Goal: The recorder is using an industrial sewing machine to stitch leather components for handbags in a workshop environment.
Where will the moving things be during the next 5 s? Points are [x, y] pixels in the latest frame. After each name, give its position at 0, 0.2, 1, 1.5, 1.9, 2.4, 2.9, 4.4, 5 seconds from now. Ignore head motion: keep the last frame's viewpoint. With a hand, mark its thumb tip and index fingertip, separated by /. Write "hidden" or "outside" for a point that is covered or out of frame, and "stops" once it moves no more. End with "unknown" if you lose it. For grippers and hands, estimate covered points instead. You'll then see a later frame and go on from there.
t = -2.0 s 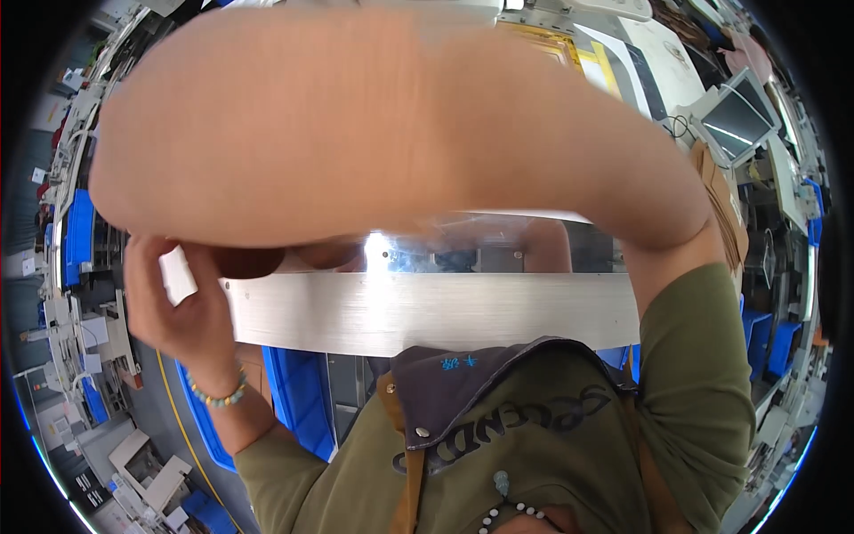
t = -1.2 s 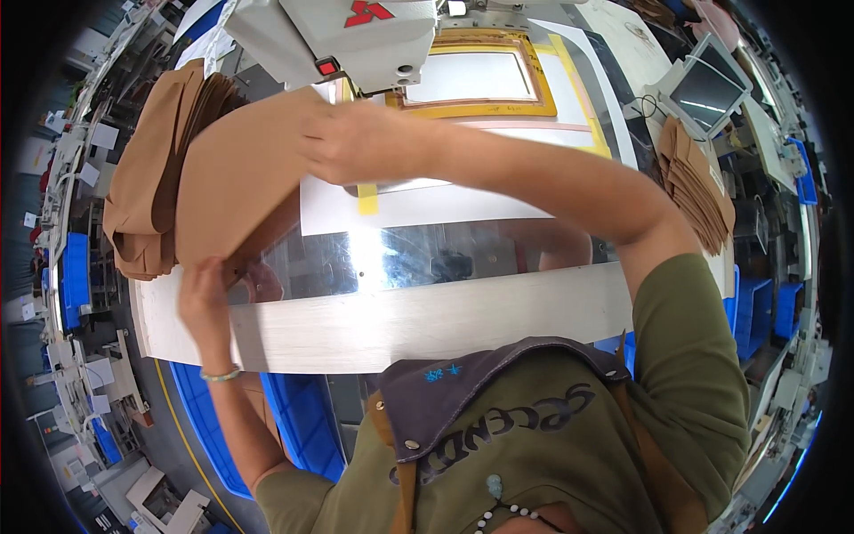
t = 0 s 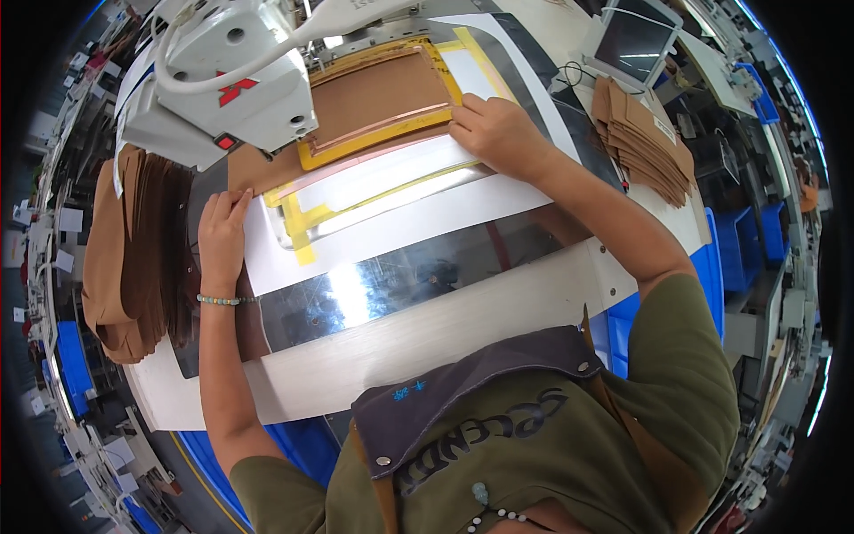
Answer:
large brown fabric panel: [354, 117] [375, 104] [381, 107] [373, 104] [375, 100] [383, 110] stops
brown pocket piece with white label: [650, 133] [650, 133] [650, 133] [650, 133] [650, 133] [650, 133] [650, 133] [693, 113] [679, 135]
left hand: [238, 211]/[244, 191] [269, 196]/[279, 173] [277, 213]/[277, 182] [283, 212]/[272, 183] [290, 216]/[281, 182] [275, 218]/[276, 185] [266, 220]/[270, 186] stops
right hand: [467, 135]/[465, 134] [499, 117]/[496, 113] [500, 139]/[497, 110] [516, 133]/[509, 108] [515, 133]/[509, 107] [503, 142]/[500, 114] [555, 108]/[555, 87] [716, 103]/[712, 91] [686, 120]/[681, 112]

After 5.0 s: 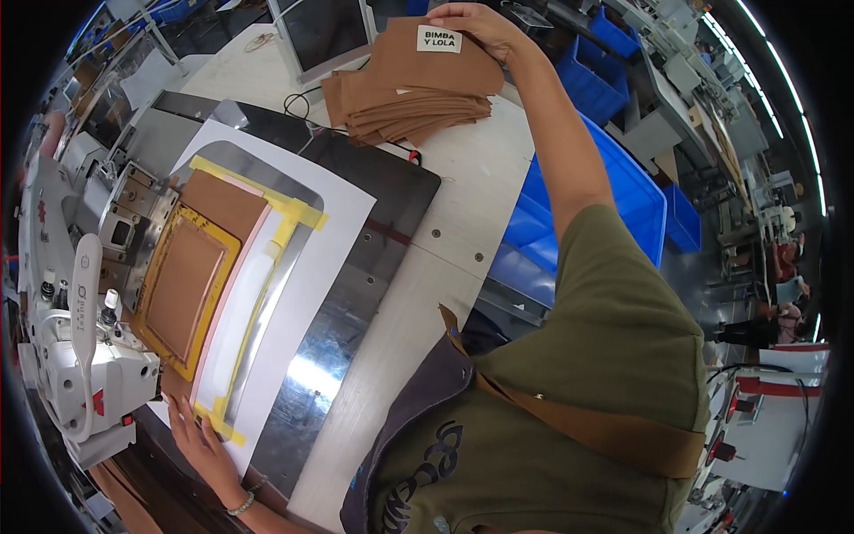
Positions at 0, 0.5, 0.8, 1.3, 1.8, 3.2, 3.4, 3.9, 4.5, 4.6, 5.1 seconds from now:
brown pocket piece with white label: [434, 53] [441, 27] [431, 42] [416, 49] [410, 29] [168, 235] [179, 291] [186, 297] [188, 294] [188, 294] [192, 287]
brown pocket piece with white label: hidden [438, 60] [431, 71] [407, 93] stops
right hand: [433, 32]/[425, 29] [461, 29]/[435, 28] [447, 24]/[431, 25] [408, 38]/[398, 41] [450, 20]/[445, 19] [185, 197]/[180, 198] [175, 276]/[171, 275] [181, 286]/[177, 295] [181, 291]/[181, 295] [182, 296]/[176, 303] [194, 321]/[184, 344]

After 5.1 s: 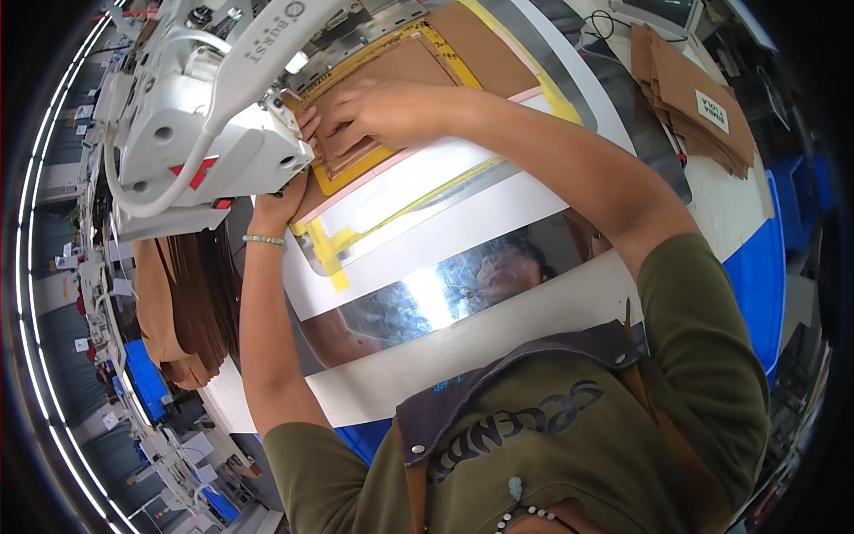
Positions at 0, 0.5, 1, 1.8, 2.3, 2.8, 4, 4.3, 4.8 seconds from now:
large brown fabric panel: [398, 107] [398, 107] [398, 107] [398, 107] [398, 107] [398, 107] [410, 160] [405, 160] [396, 164]
brown pocket piece with white label: [380, 107] [378, 105] [373, 102] [381, 117] [401, 148] [416, 162] [412, 162] [406, 159] [396, 164]
left hand: [312, 144]/[319, 120] [280, 137]/[293, 105] [286, 134]/[291, 103] [291, 162]/[287, 140] [268, 186]/[272, 174] [299, 217]/[308, 199] [382, 203]/[378, 165] [402, 197]/[398, 156] [423, 186]/[417, 148]
right hand: [365, 140]/[336, 156] [367, 143]/[339, 162] [361, 141]/[335, 162] [353, 137]/[329, 147] [372, 158]/[342, 171] [435, 136]/[402, 139] [473, 128]/[456, 104] [469, 129]/[451, 106] [457, 136]/[445, 114]

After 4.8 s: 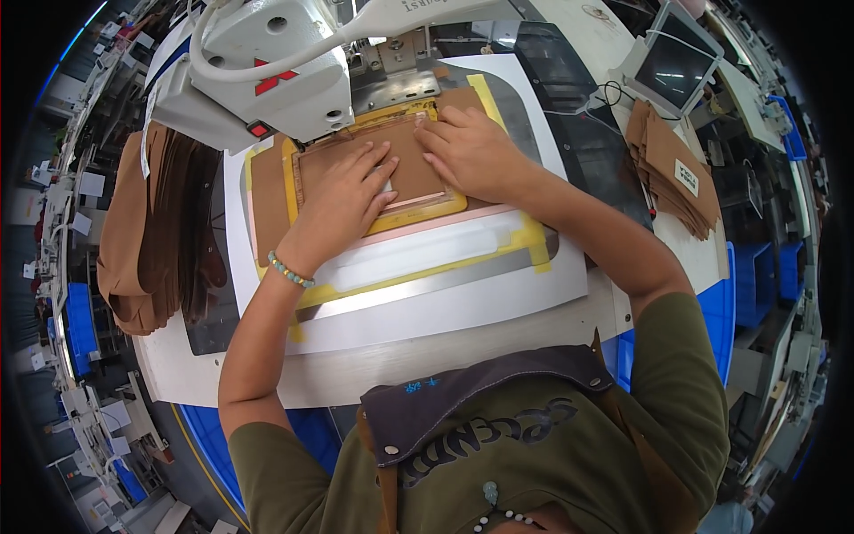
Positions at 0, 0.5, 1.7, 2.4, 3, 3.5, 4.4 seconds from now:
large brown fabric panel: [371, 171] [359, 174] [319, 187] [314, 176] [312, 144] [308, 132] [320, 142]
brown pocket piece with white label: [371, 170] [355, 177] [313, 183] [309, 176] [306, 147] [302, 139] [312, 139]
left hand: [389, 193]/[392, 160] [394, 187]/[395, 153] [343, 244]/[351, 194] [347, 232]/[359, 190] [339, 191]/[347, 154] [319, 167]/[323, 142] [236, 141]/[229, 131]
right hand: [428, 158]/[423, 138] [414, 165]/[409, 143] [391, 240]/[369, 219] [400, 205]/[388, 184] [417, 163]/[409, 152] [419, 159]/[409, 148] [532, 157]/[521, 142]

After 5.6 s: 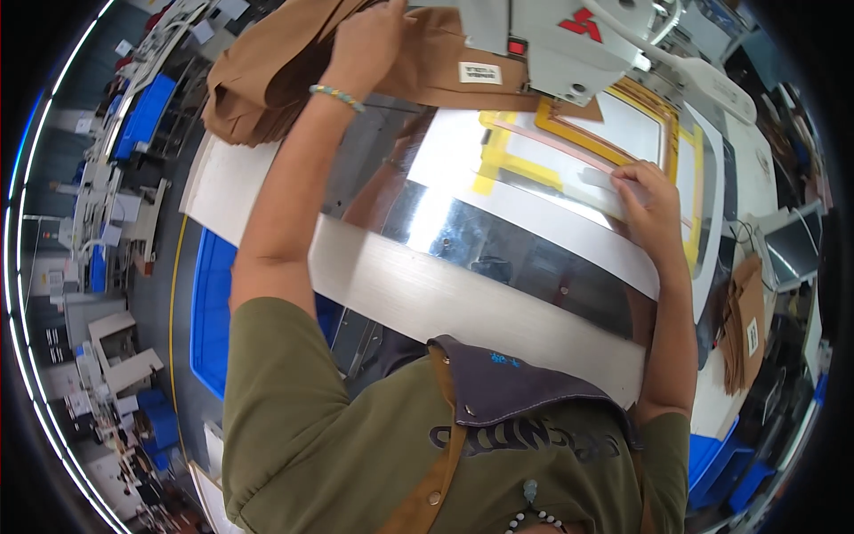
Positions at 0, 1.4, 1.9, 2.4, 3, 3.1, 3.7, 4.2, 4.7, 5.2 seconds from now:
large brown fabric panel: [447, 64] [252, 309] hidden hidden hidden hidden hidden hidden hidden hidden
brown pocket piece with white label: [474, 67] [254, 312] hidden hidden hidden hidden hidden hidden hidden hidden
large brown fabric panel: hidden hidden hidden hidden hidden hidden hidden [300, 30] [287, 41] [305, 49]
left hand: [396, 24]/[387, 20] [188, 235]/[180, 228] [505, 157]/[520, 123] [521, 162]/[526, 117] [516, 157]/[525, 117] [517, 156]/[526, 116] [520, 156]/[528, 118] [308, 20]/outside [310, 27]/[305, 10] outside
right hand: [619, 185]/[621, 179] [660, 153]/[659, 152] [600, 129]/[595, 127] [573, 122]/[573, 118] [643, 164]/[644, 159] [645, 165]/[644, 162] [559, 115]/[547, 111] [782, 236]/[790, 238] [669, 196]/[666, 188] [666, 224]/[662, 217]

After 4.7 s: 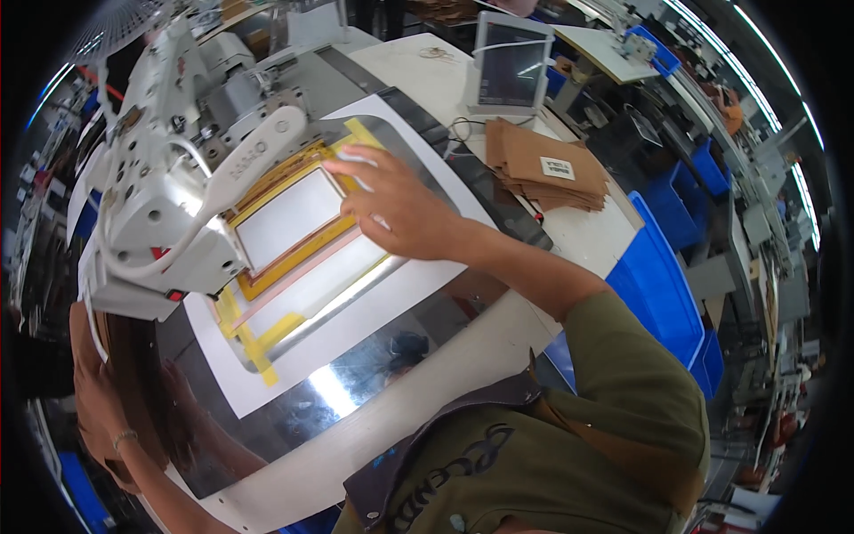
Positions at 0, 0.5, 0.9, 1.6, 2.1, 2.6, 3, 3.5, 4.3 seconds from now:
large brown fabric panel: [100, 387] [114, 383] [181, 359] [185, 360] [190, 343] [183, 355] [223, 313] [205, 334] [192, 341]
left hand: [100, 363]/[86, 352] [69, 333]/[72, 330] [158, 369]/[151, 349] [192, 455]/[187, 449] [161, 372]/[145, 357] [194, 459]/[180, 438] [206, 388]/[190, 366] [198, 385]/[187, 383] [181, 419]/[168, 409]
right hand: [369, 215]/[360, 215] [391, 232]/[383, 234] [323, 326]/[302, 330] [251, 338]/[239, 338] [258, 331]/[254, 330] [242, 333]/[236, 331] [315, 277]/[310, 275] [286, 320]/[275, 319] [270, 324]/[263, 321]

